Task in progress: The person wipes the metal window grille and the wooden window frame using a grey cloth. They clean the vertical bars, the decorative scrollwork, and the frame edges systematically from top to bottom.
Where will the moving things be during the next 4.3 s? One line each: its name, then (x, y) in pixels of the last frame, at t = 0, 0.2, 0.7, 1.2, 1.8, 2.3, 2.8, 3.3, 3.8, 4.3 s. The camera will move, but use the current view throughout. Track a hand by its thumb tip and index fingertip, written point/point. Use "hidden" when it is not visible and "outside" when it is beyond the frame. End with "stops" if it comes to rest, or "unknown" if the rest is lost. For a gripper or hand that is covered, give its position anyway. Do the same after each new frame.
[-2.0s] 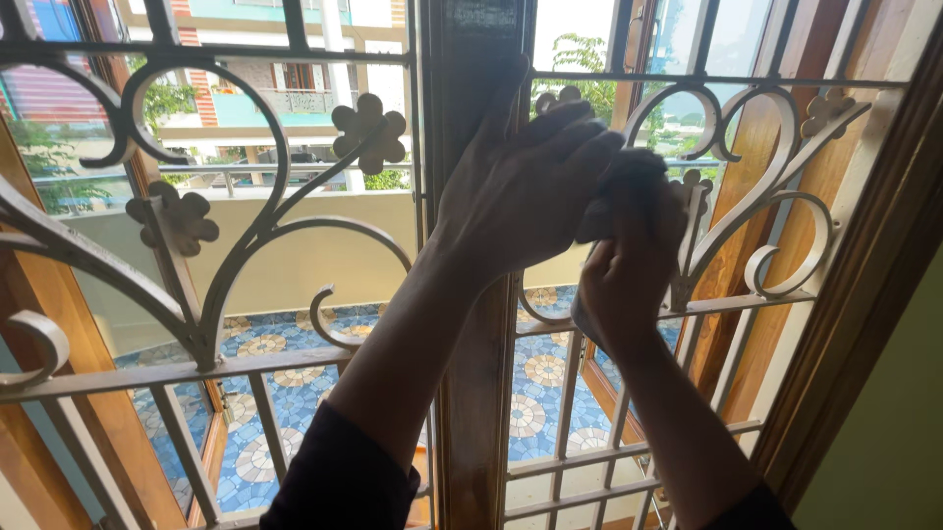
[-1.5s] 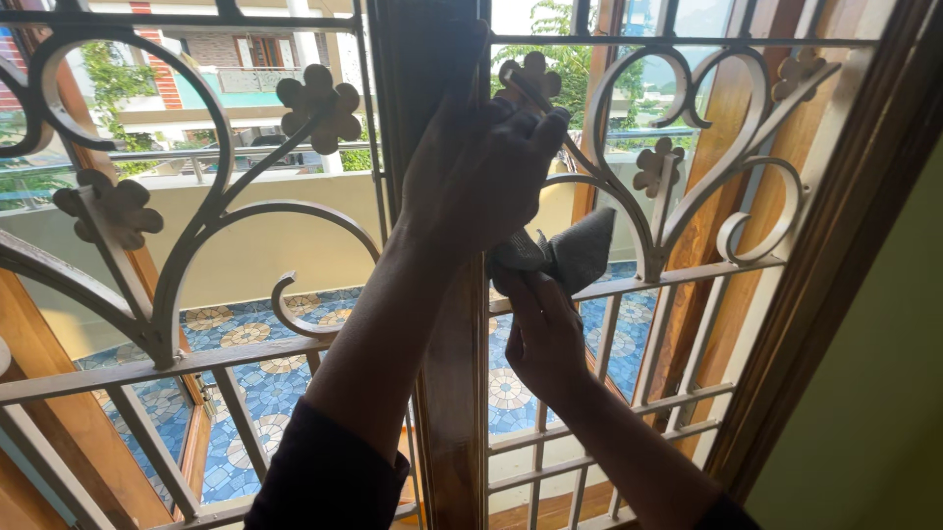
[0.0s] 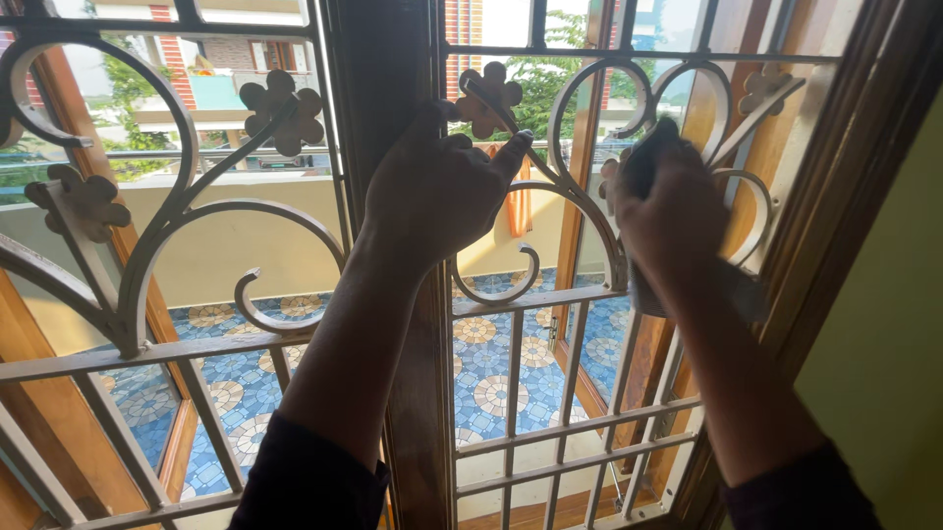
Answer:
grey cloth: (670, 199) (664, 178) (652, 189) (653, 180) (647, 195) (724, 134) (613, 60) (603, 134) (621, 132) (599, 160)
left hand: (507, 154)/(498, 146) (500, 157)/(522, 134) (497, 155)/(518, 130) (491, 168)/(514, 140) (500, 166)/(512, 151) (492, 168)/(514, 144) (491, 170)/(511, 145) (490, 158)/(496, 147) (498, 160)/(508, 146) (493, 161)/(497, 153)
right hand: (623, 171)/(661, 156) (610, 177)/(639, 164) (622, 197)/(621, 175) (612, 200)/(625, 182) (616, 170)/(636, 152) (662, 74)/(661, 48) (625, 79)/(596, 46) (622, 165)/(600, 126) (621, 155)/(615, 133) (548, 144)/(553, 133)

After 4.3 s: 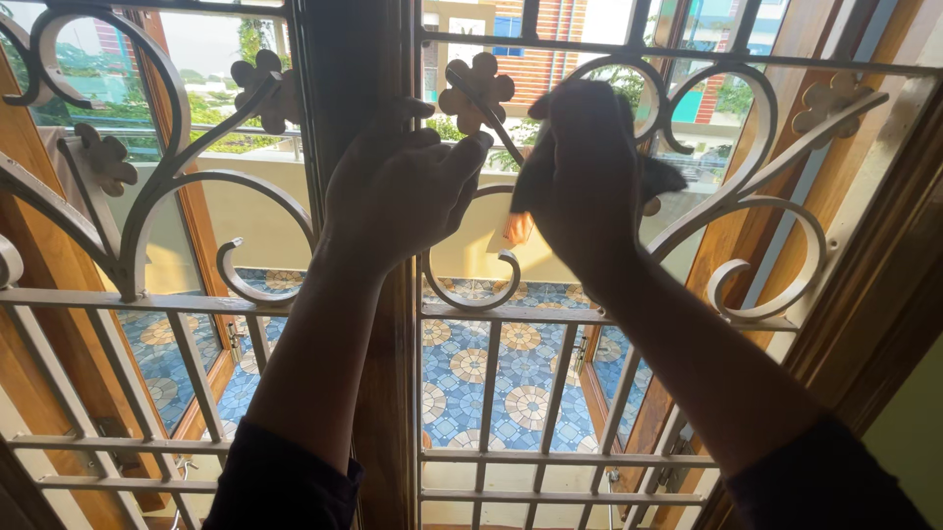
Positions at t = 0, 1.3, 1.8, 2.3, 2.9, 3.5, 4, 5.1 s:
grey cloth: (597, 162) (748, 174) (736, 223) (927, 101) (895, 131) (837, 197) (860, 252) (798, 305)
left hand: (474, 151)/(479, 143) (710, 225)/(710, 201) (709, 236)/(723, 209) (714, 233)/(708, 229) (718, 231)/(713, 223) (719, 236)/(717, 224) (718, 235)/(711, 227) (725, 239)/(715, 237)
right hand: (542, 138)/(541, 126) (779, 192)/(773, 173) (712, 290)/(722, 246) outside outside (861, 241)/(850, 217) (863, 296)/(875, 266) (812, 342)/(809, 312)

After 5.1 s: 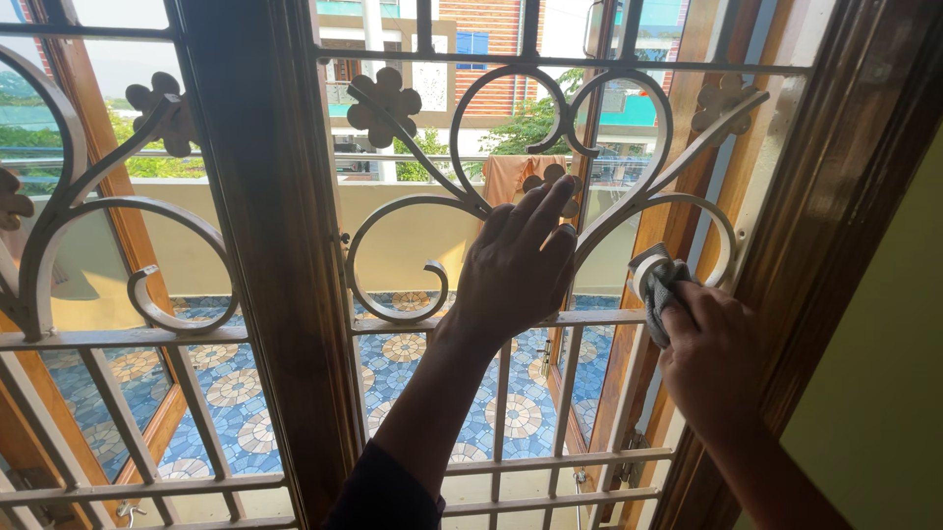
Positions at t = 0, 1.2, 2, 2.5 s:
grey cloth: (663, 294) (649, 320) (799, 172) (763, 166)
left hand: (570, 243)/(560, 241) (578, 247)/(570, 235) (557, 241)/(547, 238) (561, 233)/(541, 240)
right hand: (677, 328)/(670, 300) (597, 320)/(587, 299) (863, 182)/(860, 140) (750, 195)/(737, 157)

